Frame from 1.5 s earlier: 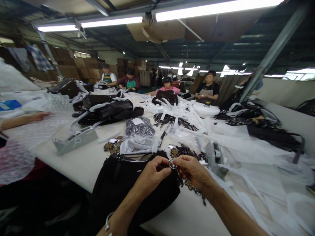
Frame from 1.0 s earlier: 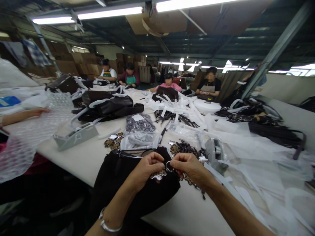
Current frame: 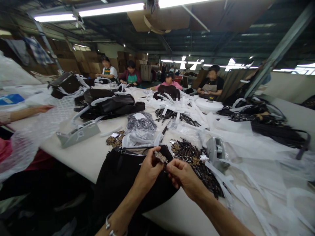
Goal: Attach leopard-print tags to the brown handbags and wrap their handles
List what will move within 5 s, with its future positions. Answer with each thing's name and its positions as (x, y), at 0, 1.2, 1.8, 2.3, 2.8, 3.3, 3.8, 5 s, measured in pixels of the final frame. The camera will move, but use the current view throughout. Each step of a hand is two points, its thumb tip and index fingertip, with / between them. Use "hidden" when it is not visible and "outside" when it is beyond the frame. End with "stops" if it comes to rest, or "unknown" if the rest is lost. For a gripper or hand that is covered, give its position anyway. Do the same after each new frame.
leopard-print tag with metal ring and dark tassels: (163, 160) (171, 170) (168, 163) (165, 163) (162, 165) (160, 165) (157, 167) (157, 168)
left hand: (165, 162)/(161, 148) (161, 147)/(161, 148) (159, 144)/(157, 147) (161, 144)/(159, 145) (158, 144)/(157, 147) (157, 147)/(157, 148) (158, 148)/(157, 150) (157, 163)/(155, 162)
right hand: (166, 165)/(171, 172) (169, 155)/(171, 162) (159, 145)/(162, 150) (163, 146)/(166, 151) (161, 148)/(163, 154) (162, 149)/(164, 156) (160, 151)/(162, 157) (159, 159)/(158, 161)

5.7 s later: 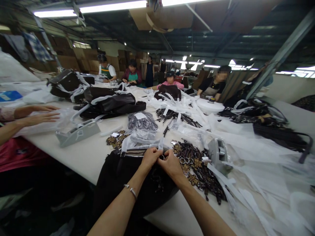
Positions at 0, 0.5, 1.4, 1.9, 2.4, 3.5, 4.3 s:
left hand: (163, 151)/(159, 156) (161, 151)/(158, 157) (162, 153)/(158, 159) (162, 154)/(159, 160) (162, 159)/(164, 158) (159, 156)/(160, 157) (163, 155)/(160, 164)
right hand: (158, 158)/(164, 156) (162, 161)/(162, 156) (162, 161)/(162, 162) (164, 161)/(163, 162) (164, 159)/(166, 156) (163, 161)/(165, 157) (165, 162)/(159, 151)

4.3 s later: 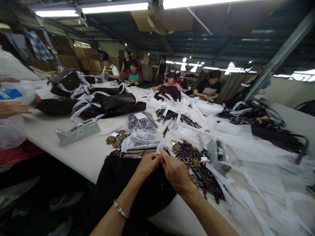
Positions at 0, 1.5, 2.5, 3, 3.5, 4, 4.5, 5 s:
left hand: (164, 154)/(160, 163) (158, 154)/(159, 155) (163, 153)/(160, 154) (161, 151)/(158, 155) (159, 145)/(157, 151) (161, 153)/(161, 153) (161, 155)/(162, 155) (159, 155)/(156, 155)
right hand: (165, 161)/(160, 150) (162, 157)/(163, 161) (163, 158)/(164, 160) (163, 157)/(164, 159) (162, 155)/(164, 157) (163, 155)/(164, 156) (162, 153)/(164, 154) (164, 158)/(167, 158)

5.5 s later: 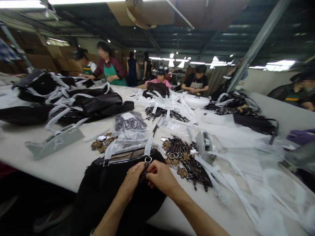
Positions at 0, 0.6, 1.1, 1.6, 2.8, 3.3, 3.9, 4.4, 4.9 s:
leopard-print tag with metal ring and dark tassels: (145, 172) (143, 174) (142, 170) (142, 170) (138, 160) (133, 170) (143, 172) (140, 182) (138, 191)
white foam wrapping sheet: hidden hidden (258, 162) (251, 161) outside (131, 209) (135, 203) (129, 203) (145, 199)
left hand: (147, 163)/(151, 165) (149, 169)/(145, 171) (150, 170)/(145, 170) (152, 168)/(145, 168) (143, 158)/(139, 162) (142, 163)/(142, 160) (146, 176)/(136, 159) (122, 176)/(123, 173) (137, 193)/(145, 176)
right hand: (147, 176)/(148, 172) (207, 158)/(205, 161) (237, 164)/(239, 162) (248, 165)/(246, 168) outside (148, 166)/(143, 167) (144, 162)/(144, 164) (141, 165)/(141, 166) (140, 170)/(143, 169)

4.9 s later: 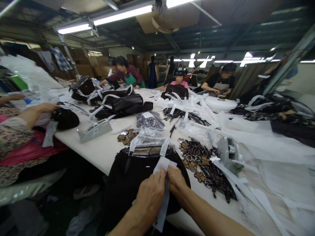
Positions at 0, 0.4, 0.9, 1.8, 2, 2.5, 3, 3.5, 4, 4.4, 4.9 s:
leopard-print tag with metal ring and dark tassels: (156, 182) (154, 188) (151, 197) (141, 191) (141, 191) (144, 201) (164, 205) (156, 202) (157, 198) (152, 203) (151, 201)
white foam wrapping sheet: (163, 190) (163, 185) (157, 181) (143, 189) (145, 191) (150, 192) (166, 193) (162, 191) (162, 193) (158, 190) (158, 184)
left hand: (156, 184)/(163, 170) (156, 185)/(163, 171) (160, 170)/(158, 167) (160, 167)/(157, 167) (160, 168)/(156, 168) (160, 170)/(160, 166) (166, 170)/(166, 168) (161, 162)/(159, 160) (162, 163)/(158, 165) (160, 167)/(157, 167) (161, 166)/(159, 166)
right hand: (159, 164)/(161, 164) (163, 159)/(162, 163) (161, 162)/(161, 161) (166, 168)/(159, 169) (160, 168)/(156, 170) (159, 166)/(154, 152) (158, 162)/(157, 163) (159, 154)/(159, 155) (158, 155)/(157, 157) (166, 148)/(165, 146) (246, 153)/(247, 155)

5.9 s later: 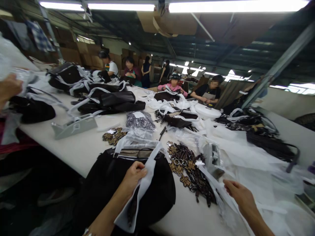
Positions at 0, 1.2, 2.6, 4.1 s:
leopard-print tag with metal ring and dark tassels: (132, 208) hidden (133, 219) hidden
white foam wrapping sheet: (140, 193) (138, 202) (143, 209) (136, 207)
left hand: (149, 169)/(143, 168) (147, 170)/(149, 164) (142, 197)/(146, 193) (136, 209)/(134, 188)

